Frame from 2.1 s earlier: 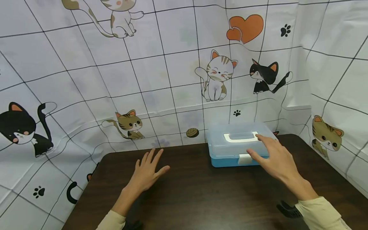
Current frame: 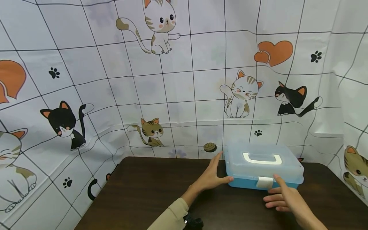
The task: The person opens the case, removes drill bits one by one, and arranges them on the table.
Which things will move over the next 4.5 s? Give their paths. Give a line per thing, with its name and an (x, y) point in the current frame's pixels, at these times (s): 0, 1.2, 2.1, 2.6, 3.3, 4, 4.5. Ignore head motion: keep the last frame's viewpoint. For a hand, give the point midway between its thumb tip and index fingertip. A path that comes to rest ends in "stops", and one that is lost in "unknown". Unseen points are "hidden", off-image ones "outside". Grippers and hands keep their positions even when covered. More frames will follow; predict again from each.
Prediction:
left hand: (225, 162) (229, 156) stops

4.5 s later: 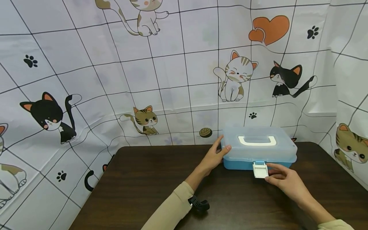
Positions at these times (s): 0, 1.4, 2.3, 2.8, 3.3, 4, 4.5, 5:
blue plastic case with clear lid: (258, 149) (258, 149) (258, 149) (258, 150) (257, 151) (256, 152) (255, 154) (255, 157)
left hand: (224, 140) (223, 140) (226, 147) (226, 146) (225, 147) (226, 146) (224, 146) (221, 145)
right hand: (262, 170) (260, 172) (285, 147) (282, 150) (282, 152) (284, 147) (287, 149) (291, 149)

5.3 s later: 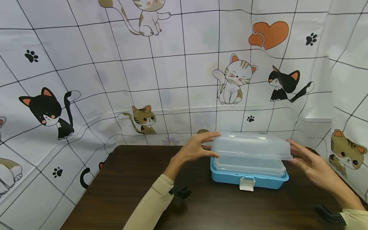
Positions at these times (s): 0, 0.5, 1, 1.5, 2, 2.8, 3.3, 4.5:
blue plastic case with clear lid: (250, 162) (247, 166) (245, 173) (240, 178) (239, 176) (234, 180) (230, 181) (220, 181)
left hand: (216, 145) (212, 143) (207, 139) (200, 135) (194, 144) (192, 141) (191, 142) (182, 151)
right hand: (285, 150) (284, 149) (281, 146) (274, 143) (272, 147) (265, 150) (260, 153) (243, 155)

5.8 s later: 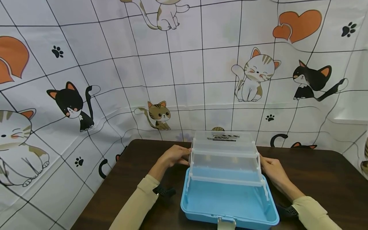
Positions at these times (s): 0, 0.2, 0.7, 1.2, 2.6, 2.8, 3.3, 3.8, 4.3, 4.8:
black drill bit: (224, 140) (224, 140) (224, 140) (224, 140) (224, 140) (224, 141) (225, 140) (234, 134) (261, 132) (274, 147)
right hand: (253, 157) (253, 158) (262, 139) (235, 135) (228, 139) (230, 139) (232, 138) (241, 132) (267, 133) (278, 148)

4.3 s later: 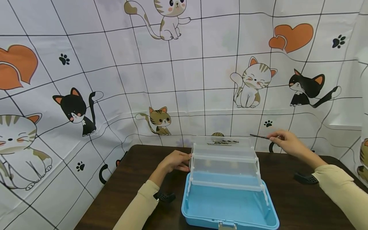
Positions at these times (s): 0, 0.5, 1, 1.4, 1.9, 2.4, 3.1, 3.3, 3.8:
black drill bit: (260, 137) (272, 151) (276, 160) stops
right hand: (265, 137) (276, 153) (282, 160) (281, 160) (282, 160) (274, 148) (234, 137) (226, 140) (223, 143)

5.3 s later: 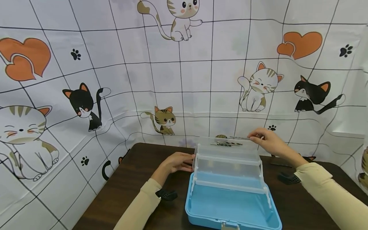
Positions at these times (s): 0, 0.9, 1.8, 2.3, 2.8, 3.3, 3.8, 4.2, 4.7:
silver drill bit: (240, 138) (279, 158) (282, 166) (280, 166) (281, 166) (280, 166) (280, 166) (280, 166) hidden
right hand: (247, 137) (284, 159) (287, 167) (286, 167) (286, 167) (282, 156) (255, 138) (228, 140) (224, 144)

